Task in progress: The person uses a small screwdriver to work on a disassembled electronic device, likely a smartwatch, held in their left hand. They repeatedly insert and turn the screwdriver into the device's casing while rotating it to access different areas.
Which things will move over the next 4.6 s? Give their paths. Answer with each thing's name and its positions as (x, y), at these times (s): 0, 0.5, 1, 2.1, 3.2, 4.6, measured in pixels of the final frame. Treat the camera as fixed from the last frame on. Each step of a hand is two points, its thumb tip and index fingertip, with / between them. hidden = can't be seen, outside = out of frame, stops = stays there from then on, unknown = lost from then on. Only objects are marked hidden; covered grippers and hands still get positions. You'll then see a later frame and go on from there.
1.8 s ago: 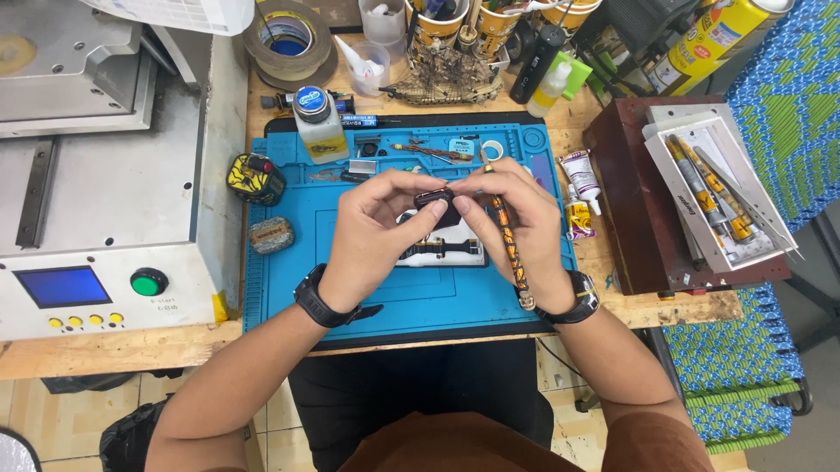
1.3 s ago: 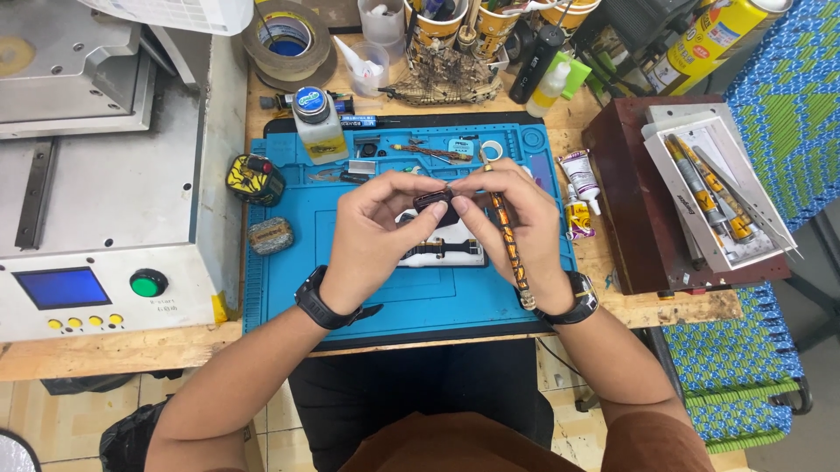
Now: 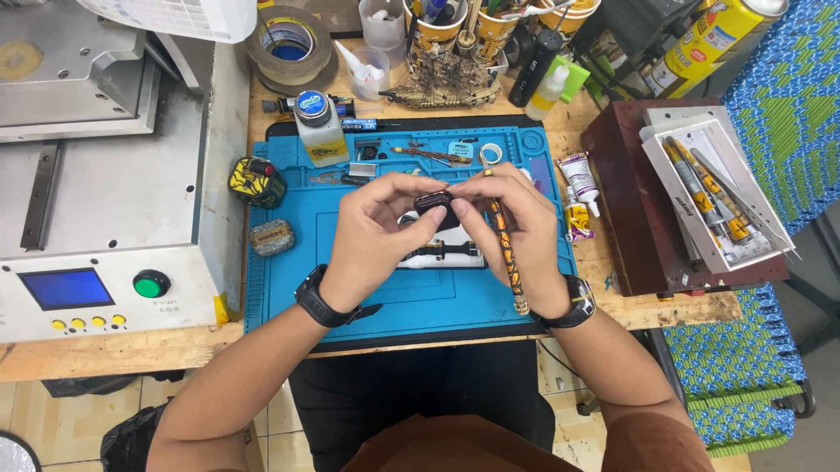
dark smartwatch casing: (436, 210) (435, 212) (434, 213) (441, 211) (458, 234) (453, 244)
orange and black patterned screwdriver: (505, 244) (505, 246) (505, 247) (631, 244) (567, 272) (571, 277)
left hand: (442, 212)/(441, 181) (440, 207)/(440, 183) (440, 205)/(440, 182) (438, 207)/(439, 187) (462, 236)/(463, 215) (458, 248)/(467, 229)
right hand: (458, 198)/(454, 187) (460, 200)/(454, 189) (458, 202)/(454, 188) (603, 201)/(583, 182) (528, 260)/(529, 248) (505, 263)/(496, 252)

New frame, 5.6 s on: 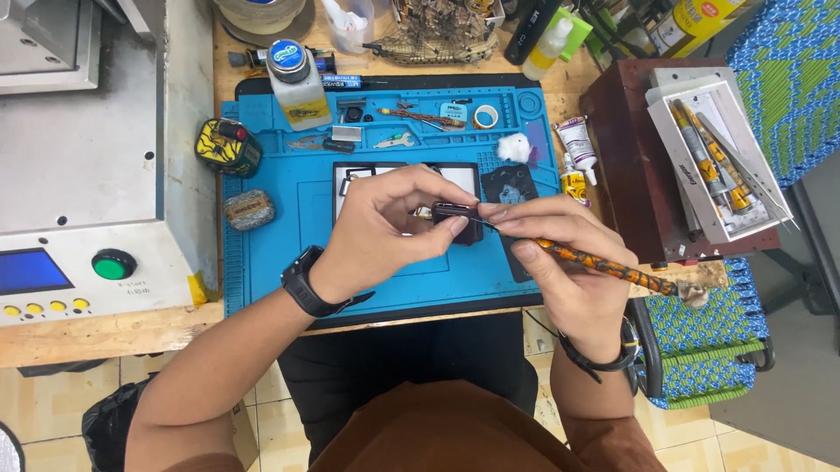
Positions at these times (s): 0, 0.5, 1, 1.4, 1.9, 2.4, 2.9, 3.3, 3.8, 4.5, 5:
dark smartwatch casing: (457, 220) (439, 190) (429, 163) (439, 136) (425, 141) (422, 136) (424, 131) stops
orange and black patterned screwdriver: (591, 261) (641, 203) (513, 152) (529, 147) (502, 153) (494, 155) (493, 145) (490, 138) stops
left hand: (464, 225)/(471, 202) (447, 187)/(449, 168) (432, 148)/(432, 124) (436, 127)/(437, 105) (424, 135)/(423, 117) (422, 140)/(421, 121) (428, 136)/(428, 119) (431, 129)/(428, 113) (431, 132)/(428, 113) (430, 138)/(429, 118) (429, 139)/(428, 119)
right hand: (516, 241)/(504, 230) (597, 138)/(555, 108) (464, 106)/(442, 101) (485, 103)/(458, 96) (448, 132)/(441, 103) (440, 143)/(437, 100) (442, 137)/(436, 94) stops

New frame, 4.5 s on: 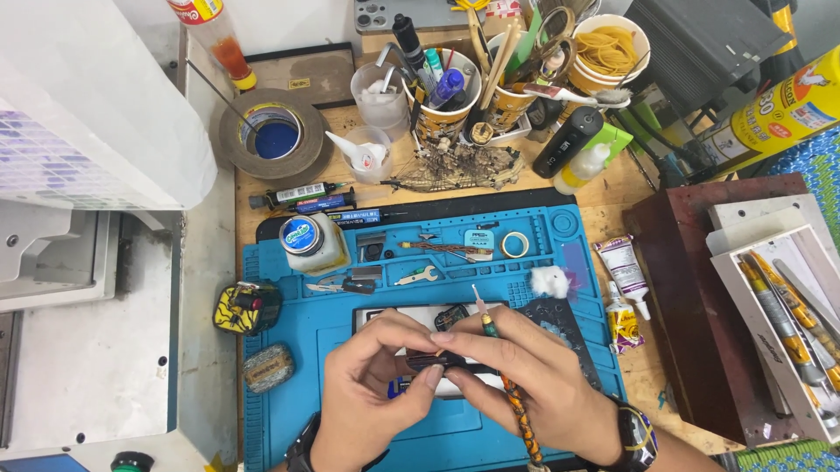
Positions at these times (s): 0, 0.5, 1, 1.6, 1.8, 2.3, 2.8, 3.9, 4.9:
dark smartwatch casing: (434, 361) (435, 362) (436, 362) (434, 365) (431, 373) (428, 394) (434, 397) (424, 385) (423, 385)
orange and black patterned screwdriver: (509, 384) (508, 385) (508, 385) (512, 400) (511, 410) (509, 442) (517, 434) (509, 429) (504, 423)
left hand: (439, 367)/(437, 343) (439, 367)/(437, 343) (440, 366)/(437, 346) (438, 367)/(435, 347) (437, 369)/(436, 351) (435, 370)/(428, 346) (435, 386)/(432, 343) (426, 374)/(419, 334) (432, 387)/(426, 336)
right hand: (453, 373)/(441, 333) (452, 373)/(439, 333) (453, 373)/(440, 335) (452, 379)/(440, 341) (452, 387)/(442, 355) (449, 420)/(437, 402) (454, 409)/(442, 388) (452, 398)/(451, 393) (454, 388)/(445, 380)

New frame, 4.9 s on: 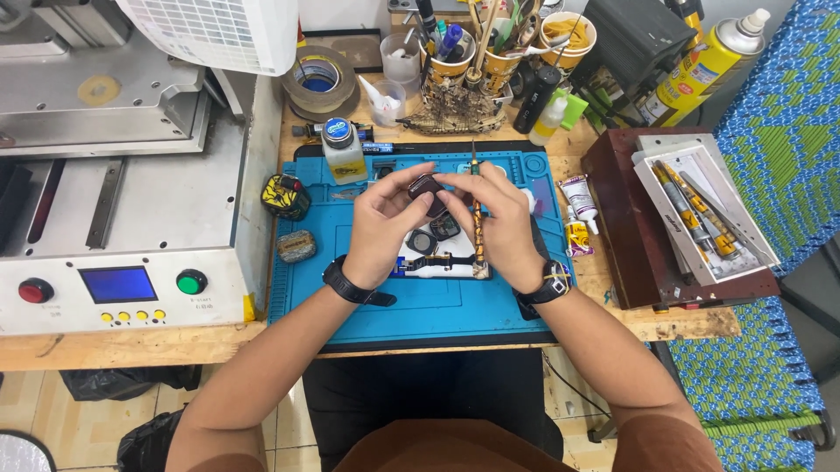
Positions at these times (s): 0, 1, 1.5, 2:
right hand: (446, 193)/(440, 176) (451, 186)/(436, 173) (464, 177)/(441, 162) (443, 190)/(445, 161)

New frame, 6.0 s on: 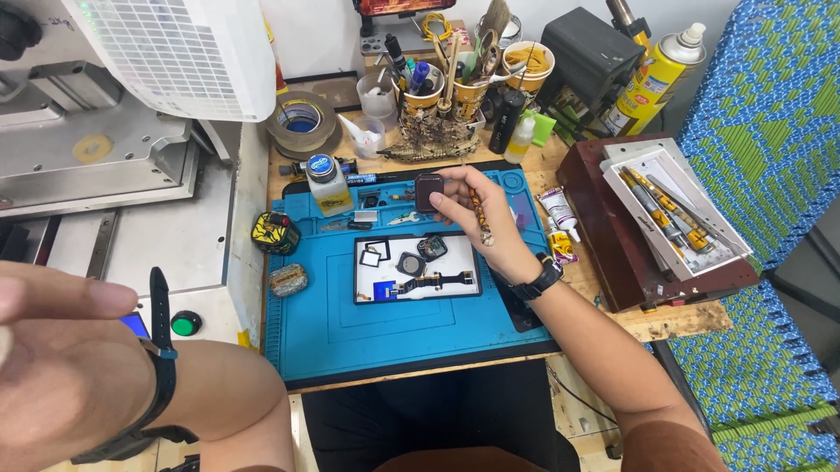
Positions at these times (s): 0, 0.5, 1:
dark smartwatch casing: (429, 193) (425, 191) (411, 206)
orange and black patterned screwdriver: (479, 212) (474, 210) (459, 217)
right hand: (435, 196)/(436, 180) (430, 196)/(430, 177) (414, 212)/(412, 192)

